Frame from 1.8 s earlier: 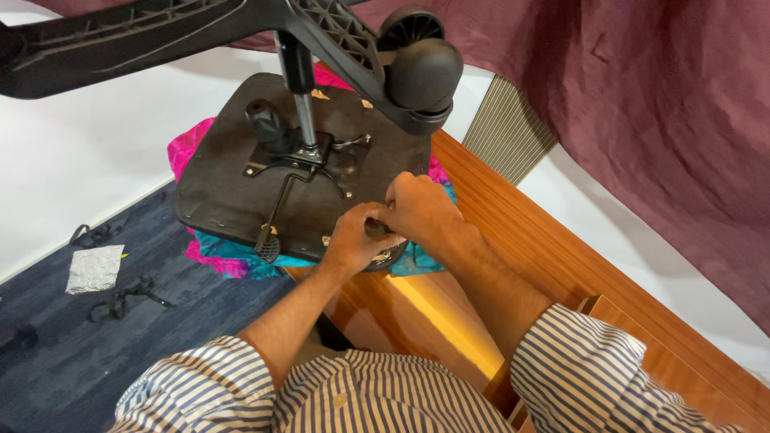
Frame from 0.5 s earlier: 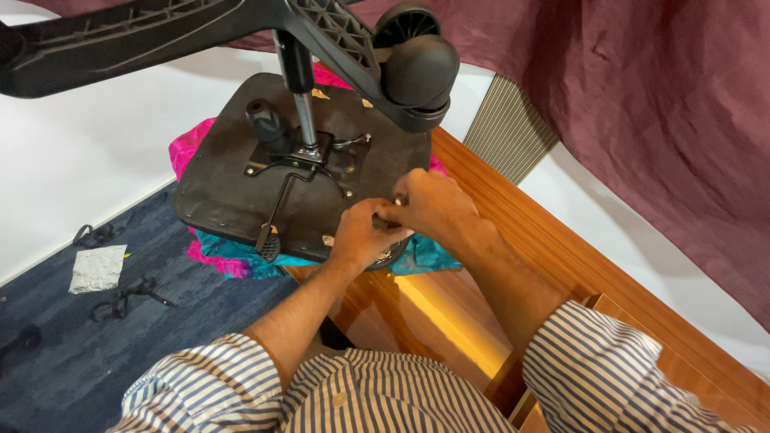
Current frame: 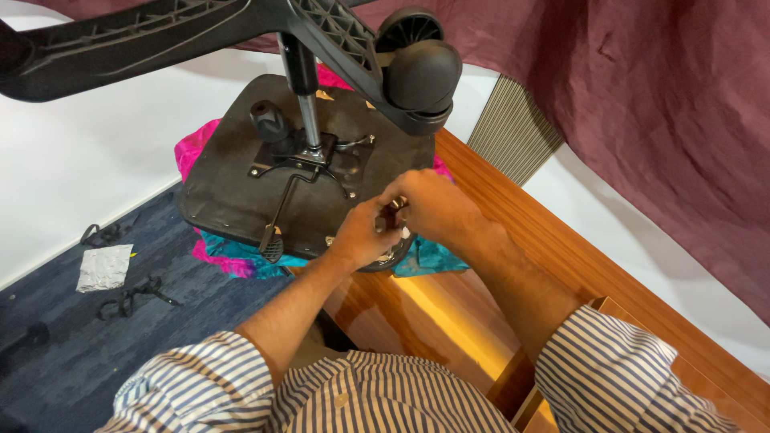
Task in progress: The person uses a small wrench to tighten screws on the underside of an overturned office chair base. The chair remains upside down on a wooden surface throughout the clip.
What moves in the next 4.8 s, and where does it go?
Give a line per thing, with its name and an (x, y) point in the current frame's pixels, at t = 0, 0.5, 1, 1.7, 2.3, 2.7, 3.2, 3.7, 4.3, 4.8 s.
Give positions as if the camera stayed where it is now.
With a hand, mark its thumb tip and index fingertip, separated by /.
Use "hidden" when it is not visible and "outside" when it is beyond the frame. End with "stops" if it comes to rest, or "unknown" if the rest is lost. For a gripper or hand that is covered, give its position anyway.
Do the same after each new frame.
small wrench tool with dark red handle: (390, 214) (388, 222) (392, 215) (401, 213) (397, 222) (394, 221) (392, 229) (403, 225) (385, 223) (393, 222)
left hand: (405, 233)/(407, 201) (411, 232)/(399, 214) (411, 233)/(398, 186) (411, 233)/(390, 179) (416, 243)/(389, 187) (412, 239)/(393, 188) (406, 242)/(400, 207) (410, 242)/(412, 220) (405, 237)/(395, 219) (413, 234)/(402, 220)
right hand: (390, 220)/(378, 207) (391, 214)/(417, 212) (386, 217)/(374, 199) (398, 225)/(390, 202) (398, 216)/(416, 205) (390, 215)/(411, 219) (386, 217)/(417, 212) (406, 221)/(396, 213) (392, 218)/(404, 212) (394, 207)/(413, 209)

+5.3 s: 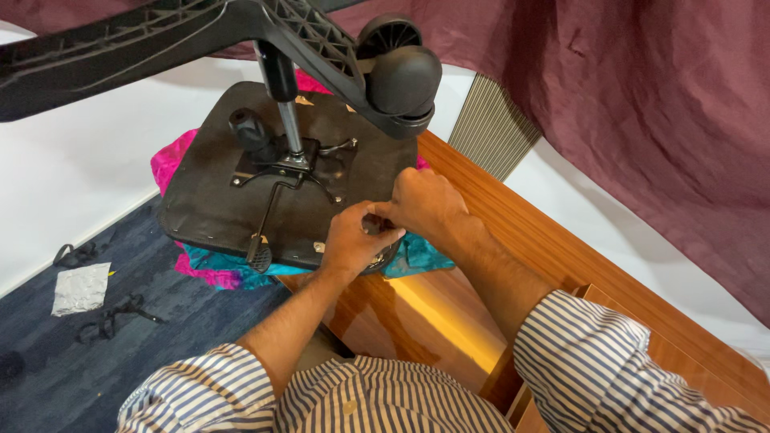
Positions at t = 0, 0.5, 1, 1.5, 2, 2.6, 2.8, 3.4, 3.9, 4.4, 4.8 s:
left hand: (398, 235)/(388, 219) (397, 226)/(392, 212) (402, 232)/(394, 215) (406, 234)/(394, 209) (403, 237)/(390, 226) (404, 233)/(394, 198) (397, 236)/(386, 213) (395, 238)/(384, 220) stops
right hand: (381, 213)/(406, 214) (370, 213)/(379, 193) (388, 223)/(381, 209) (382, 219)/(402, 219) (382, 216)/(409, 224) (380, 225)/(372, 221) (378, 213)/(404, 218) (375, 230)/(367, 215) (375, 218)/(383, 200) (381, 220)/(375, 212) (376, 225)/(367, 202)

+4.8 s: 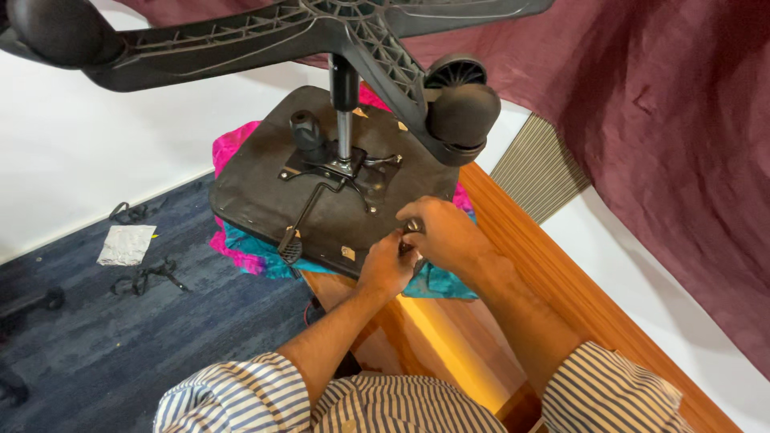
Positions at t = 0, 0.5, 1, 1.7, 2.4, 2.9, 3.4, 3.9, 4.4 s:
left hand: (420, 248)/(412, 241) (425, 254)/(421, 232) (427, 256)/(415, 241) (424, 253)/(418, 238) (435, 257)/(427, 237) (429, 250)/(418, 229) (429, 248)/(416, 240) (425, 251)/(421, 233) (421, 242)/(414, 231)
right hand: (402, 238)/(400, 215) (411, 240)/(409, 229) (416, 233)/(430, 225) (408, 231)/(435, 225) (410, 240)/(436, 239) (415, 237)/(427, 234) (412, 234)/(434, 227) (413, 228)/(425, 217) (403, 232)/(400, 220)

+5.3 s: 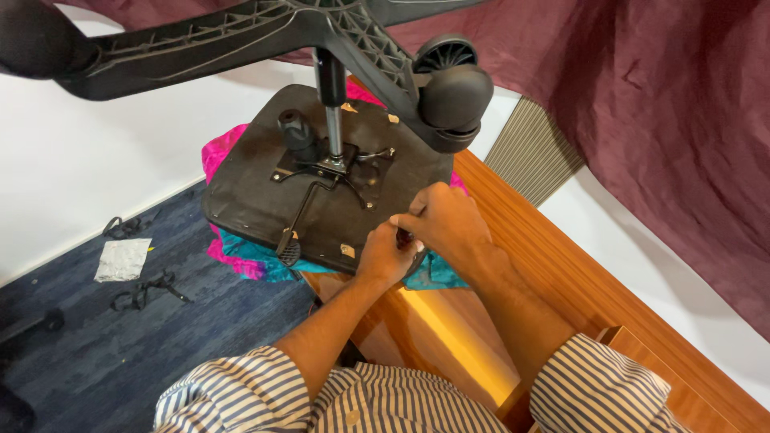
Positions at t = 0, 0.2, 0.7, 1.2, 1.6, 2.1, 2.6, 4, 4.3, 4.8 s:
right hand: (397, 222)/(416, 224) (395, 223)/(415, 215) (406, 224)/(403, 210) (404, 216)/(420, 215) (407, 227)/(413, 213) (399, 231)/(410, 221) (404, 227)/(397, 219) (410, 222)/(417, 211) (407, 222)/(418, 214) (421, 225)/(424, 219)

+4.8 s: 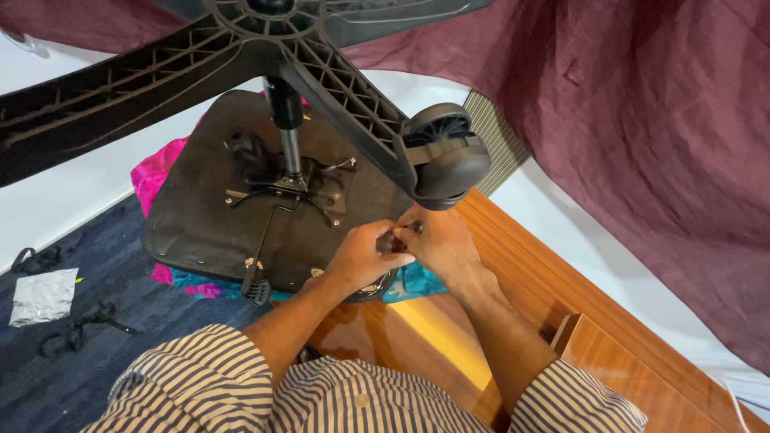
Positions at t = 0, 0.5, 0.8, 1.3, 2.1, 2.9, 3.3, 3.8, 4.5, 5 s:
small wrench tool with dark red handle: (395, 242) (395, 235) (388, 242) (395, 241) (389, 245) (386, 245) (389, 246) (384, 246) (381, 257) (387, 254)
left hand: (408, 260)/(402, 241) (406, 246)/(401, 226) (406, 246)/(396, 229) (409, 252)/(401, 235) (405, 254)/(393, 239) (405, 248)/(393, 237) (405, 252)/(391, 243) (397, 252)/(392, 245) (378, 286)/(376, 278) (375, 279)/(374, 275)
right hand: (402, 237)/(403, 229) (398, 233)/(396, 212) (388, 233)/(404, 223) (402, 237)/(407, 222) (394, 231)/(406, 232) (390, 232)/(400, 228) (385, 230)/(396, 229) (381, 242)/(393, 234) (370, 230)/(397, 240) (405, 249)/(395, 232)

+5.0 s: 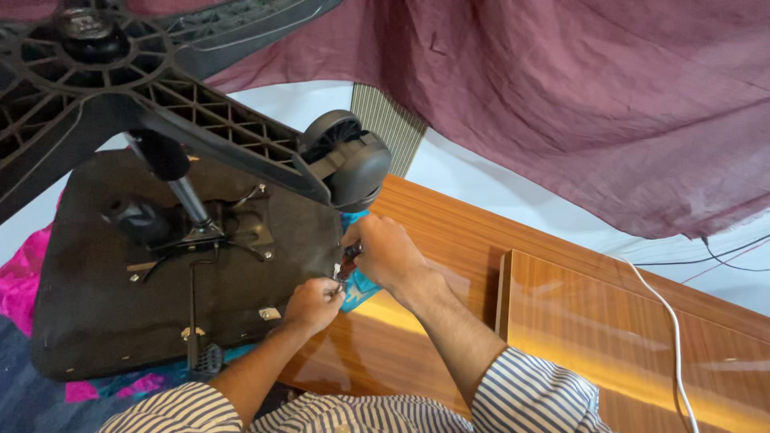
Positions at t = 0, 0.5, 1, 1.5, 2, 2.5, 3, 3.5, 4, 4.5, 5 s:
small wrench tool with dark red handle: (346, 266) (346, 266) (344, 269) (343, 268) (342, 273) (345, 281) (339, 282) (336, 294) hidden hidden hidden
left hand: (343, 293)/(340, 288) (344, 292)/(339, 291) (364, 271)/(355, 266) (363, 268)/(362, 257) (357, 272)/(353, 265) (363, 277)/(354, 273) (352, 282)/(351, 275) (353, 287)/(343, 279) (342, 299)/(335, 294) (339, 298)/(333, 292) (348, 294)/(337, 293)
right hand: (363, 257)/(348, 244) (336, 250)/(368, 248) (332, 250)/(371, 252) (345, 257)/(354, 252) (358, 279)/(349, 262) (359, 284)/(363, 276) (359, 285)/(352, 266) (339, 292)/(354, 279) (345, 305)/(345, 281) (338, 306)/(344, 294) (325, 288)/(339, 283)

